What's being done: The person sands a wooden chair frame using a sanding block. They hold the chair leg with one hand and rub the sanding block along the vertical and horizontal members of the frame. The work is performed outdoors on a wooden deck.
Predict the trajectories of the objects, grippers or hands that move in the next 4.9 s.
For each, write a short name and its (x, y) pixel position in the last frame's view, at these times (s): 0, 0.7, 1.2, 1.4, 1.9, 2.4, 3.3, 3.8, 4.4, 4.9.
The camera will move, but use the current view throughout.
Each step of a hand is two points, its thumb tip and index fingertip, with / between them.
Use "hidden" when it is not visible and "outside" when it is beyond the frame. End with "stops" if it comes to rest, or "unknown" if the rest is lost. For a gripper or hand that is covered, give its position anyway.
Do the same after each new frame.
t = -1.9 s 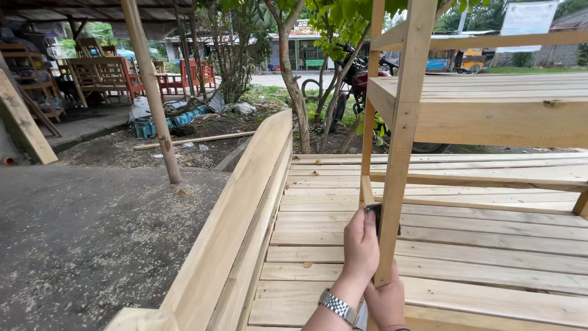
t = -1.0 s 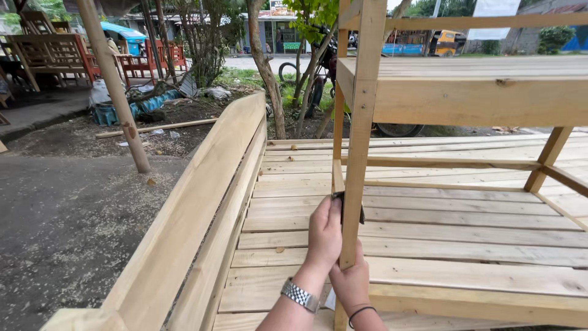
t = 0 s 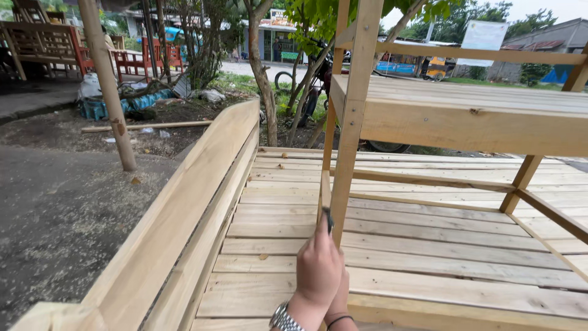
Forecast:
small dark sanding pad: (328, 219) (299, 272) (306, 258) (327, 278) (331, 277) (330, 270) (327, 263) (324, 255) (330, 259) (335, 266)
left hand: (332, 225)/(325, 200) (296, 275)/(300, 264) (304, 260)/(310, 251) (320, 271)/(329, 263) (323, 274)/(334, 268) (324, 269)/(332, 265) (311, 276)/(329, 263) (312, 267)/(326, 257) (319, 264)/(332, 254) (318, 277)/(332, 260)
right hand: (316, 262)/(327, 250) (352, 270)/(354, 243) (361, 272)/(362, 260) (361, 272)/(359, 259) (359, 276)/(357, 265) (364, 275)/(361, 265) (344, 272)/(345, 243) (341, 263)/(347, 246) (349, 265)/(352, 237) (345, 251)/(345, 235)

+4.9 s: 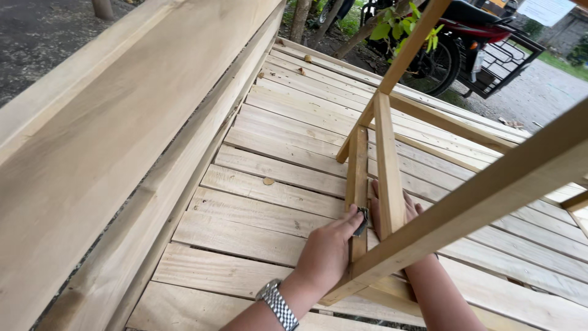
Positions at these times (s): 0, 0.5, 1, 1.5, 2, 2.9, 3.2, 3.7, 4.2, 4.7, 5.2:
small dark sanding pad: (360, 222) (347, 216) (348, 193) (350, 171) (349, 168) (349, 215) (347, 232) (346, 235) (344, 251) (346, 239) (354, 215)
left hand: (335, 229)/(357, 214) (337, 221)/(348, 203) (342, 199)/(351, 194) (346, 178)/(353, 173) (344, 174)/(353, 166) (337, 234)/(349, 218) (337, 245)/(348, 227) (328, 251)/(345, 230) (332, 260)/(344, 240) (337, 240)/(353, 216) (342, 219)/(353, 208)
right hand: (371, 204)/(374, 184) (374, 197)/(379, 179) (378, 201)/(379, 181) (378, 199)/(378, 180) (379, 202)/(379, 181) (373, 194)/(376, 176) (373, 192)/(377, 176) (370, 193)/(376, 179) (369, 196)/(374, 184) (373, 198)/(375, 184) (374, 198)/(377, 179)

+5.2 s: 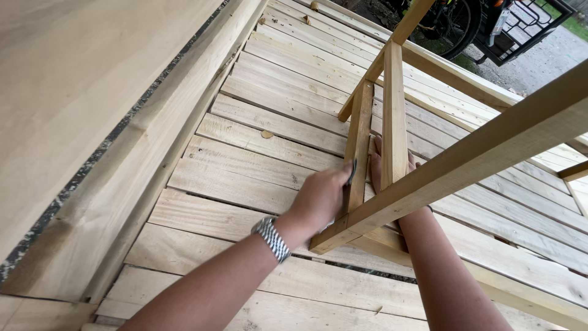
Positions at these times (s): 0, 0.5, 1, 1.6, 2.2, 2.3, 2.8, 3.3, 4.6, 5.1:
small dark sanding pad: (352, 172) (357, 172) (359, 154) (355, 171) (356, 162) (357, 139) (365, 123) (365, 117) (372, 95) (370, 108)
left hand: (340, 174)/(351, 165) (331, 190)/(352, 170) (352, 161)/(357, 151) (351, 182)/(358, 174) (341, 169)/(355, 170) (349, 146)/(361, 145) (355, 128)/(363, 125) (357, 123)/(365, 120) (368, 98)/(367, 99) (367, 110)/(369, 108)
right hand: (374, 157)/(378, 139) (374, 157)/(380, 138) (374, 160)/(380, 142) (374, 156)/(378, 140) (372, 158)/(379, 141) (372, 158)/(380, 141) (373, 159)/(380, 141) (373, 160)/(379, 143) (369, 135)/(379, 115) (366, 134)/(377, 117)

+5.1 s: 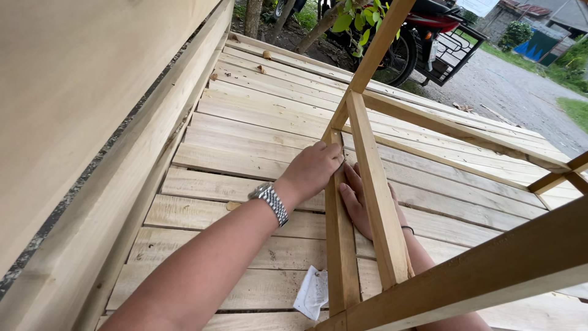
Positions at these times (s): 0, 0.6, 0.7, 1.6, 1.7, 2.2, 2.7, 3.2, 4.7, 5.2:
small dark sanding pad: (342, 156) hidden hidden (328, 168) (326, 150) (322, 154) (323, 175) (325, 193) (361, 165) (358, 204)
left hand: (339, 159)/(340, 156) (339, 154)/(331, 154) (341, 134)/(334, 132) (321, 171)/(328, 164) (322, 153)/(327, 151) (322, 160)/(325, 156) (322, 182)/(326, 177) (322, 197)/(328, 193) (352, 174)/(364, 155) (347, 211)/(366, 187)
right hand: (343, 186)/(350, 165) (341, 187)/(348, 166) (341, 187)/(349, 166) (343, 184)/(350, 163) (343, 185)/(350, 164) (343, 185)/(351, 163) (342, 184)/(350, 163) (343, 184)/(350, 163) (343, 200)/(344, 178) (334, 195)/(341, 171)

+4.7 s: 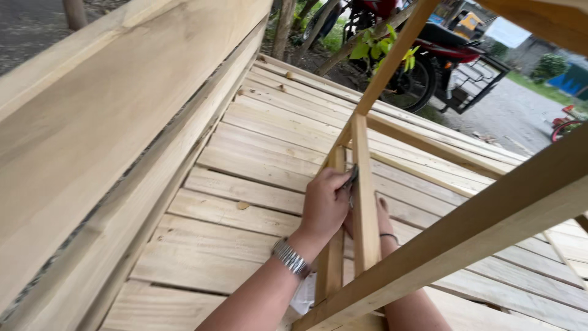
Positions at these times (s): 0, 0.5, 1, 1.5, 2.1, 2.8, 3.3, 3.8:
small dark sanding pad: (353, 177) (349, 212) (328, 228) (360, 178) (355, 175) (365, 242) (358, 214) (367, 187)
left hand: (345, 185)/(356, 170) (339, 218)/(357, 198) (320, 230)/(327, 218) (338, 191)/(343, 174) (264, 232)/(250, 203) (262, 231)/(252, 203) (265, 235)/(255, 206) (266, 244)/(263, 215)
right hand: (344, 213)/(347, 193) (335, 207)/(343, 185) (391, 186)/(379, 175) (379, 184)/(372, 174) (363, 187)/(352, 176) (369, 253)/(360, 242) (359, 259)/(355, 221) (398, 231)/(373, 186)

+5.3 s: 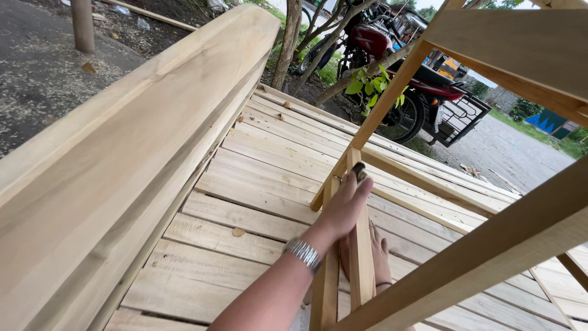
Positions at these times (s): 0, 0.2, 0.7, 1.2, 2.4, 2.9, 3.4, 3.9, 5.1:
small dark sanding pad: (359, 171) (361, 164) (358, 144) (358, 144) (370, 189) (367, 198) (365, 189) hidden (362, 212)
left hand: (369, 184)/(353, 172) (375, 170)/(361, 159) (356, 147)/(357, 153) (361, 148)/(353, 150) (358, 178)/(365, 187) (360, 179)/(363, 193) (368, 180)/(362, 195) (373, 186)/(363, 198) (397, 309)/(380, 249)
right hand: (343, 245)/(355, 218) (343, 242)/(352, 220) (344, 238)/(352, 218) (341, 236)/(350, 218) (342, 234)/(351, 220) (342, 235)/(351, 225) (343, 236)/(355, 224) (342, 236)/(352, 221) (354, 238)/(369, 207)

